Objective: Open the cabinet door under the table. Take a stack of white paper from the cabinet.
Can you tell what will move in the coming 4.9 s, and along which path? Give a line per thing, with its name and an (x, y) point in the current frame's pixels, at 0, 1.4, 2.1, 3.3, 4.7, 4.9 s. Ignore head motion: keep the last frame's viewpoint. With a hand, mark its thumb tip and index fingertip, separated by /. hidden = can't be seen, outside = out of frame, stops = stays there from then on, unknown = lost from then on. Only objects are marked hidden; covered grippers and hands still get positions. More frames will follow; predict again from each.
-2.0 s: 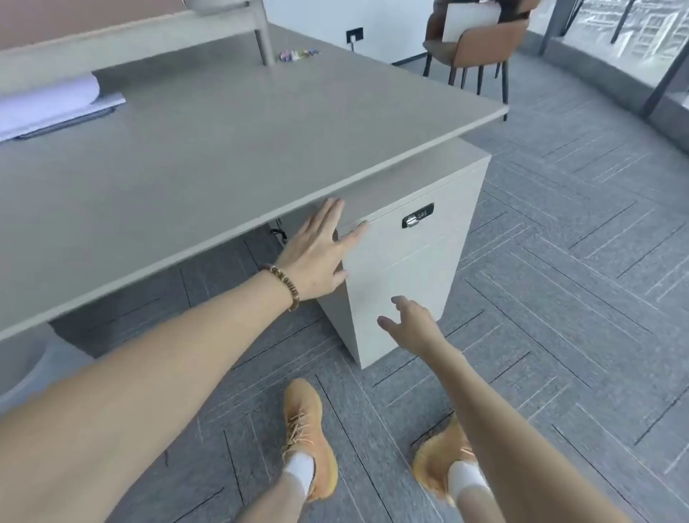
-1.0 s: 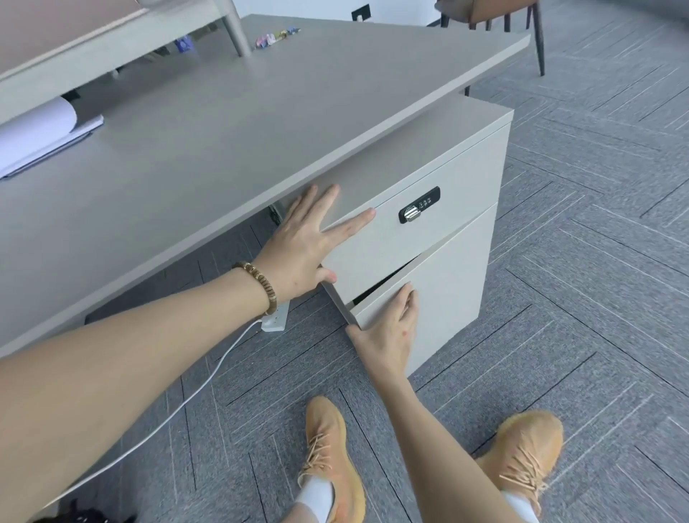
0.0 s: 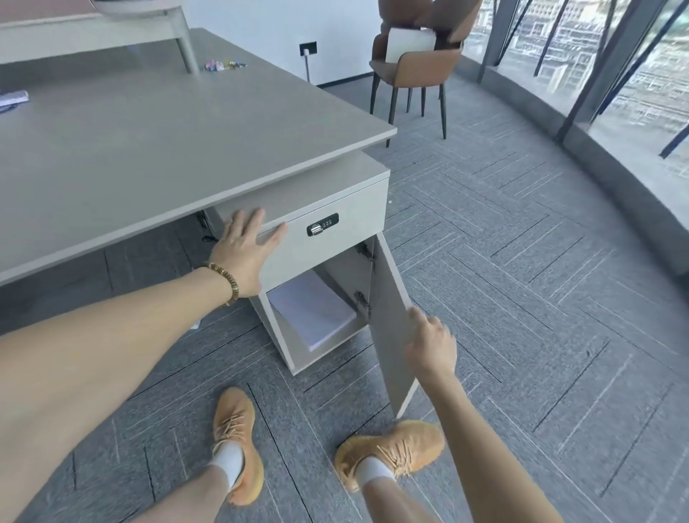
light grey cabinet door: (394, 321) (431, 302) (440, 307) stops
stack of white paper: (312, 307) (312, 307) (312, 307) (326, 322) (354, 324) (363, 335)
left hand: (251, 275)/(282, 218) (299, 275)/(296, 245) (323, 340)/(311, 328) (334, 360)/(305, 352) (339, 356)/(335, 351) (339, 378)/(336, 362)
right hand: (415, 342)/(412, 317) (385, 285)/(415, 263) (342, 331)/(350, 323) (352, 338)/(367, 337) (408, 356)/(408, 360) (433, 374)/(436, 381)

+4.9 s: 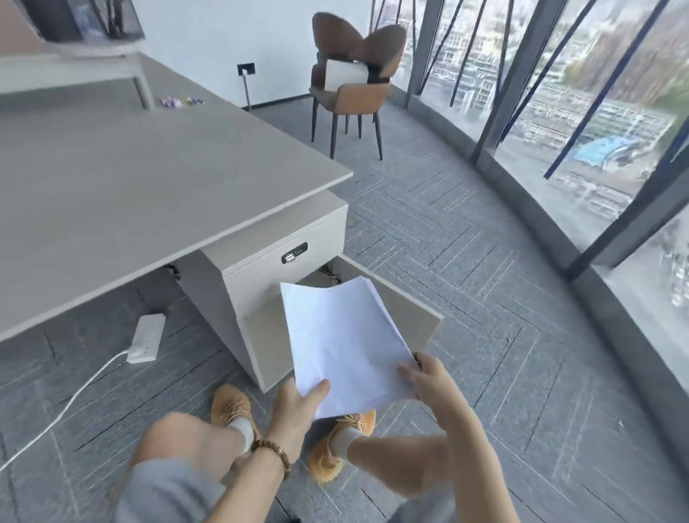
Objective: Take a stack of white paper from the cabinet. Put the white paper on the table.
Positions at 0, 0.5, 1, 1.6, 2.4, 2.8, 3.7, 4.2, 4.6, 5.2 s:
stack of white paper: (344, 345) (321, 332) (186, 223) (101, 143) (69, 111) (77, 120) (128, 135) (180, 140) (196, 134) (195, 134)
left hand: (328, 383)/(323, 370) (265, 418)/(266, 387) (112, 289)/(120, 254) (18, 149)/(5, 117) (9, 103)/outside (25, 125)/outside (101, 155)/(76, 141) (161, 139)/(141, 146) (176, 127)/(152, 133) (176, 133)/(155, 153)
right hand: (400, 369)/(402, 375) (386, 353)/(385, 338) (237, 196)/(247, 189) (146, 126)/(156, 121) (89, 44)/(95, 29) (108, 83)/(111, 75) (156, 124)/(174, 112) (197, 130)/(212, 117) (209, 123)/(220, 116) (207, 119)/(225, 104)

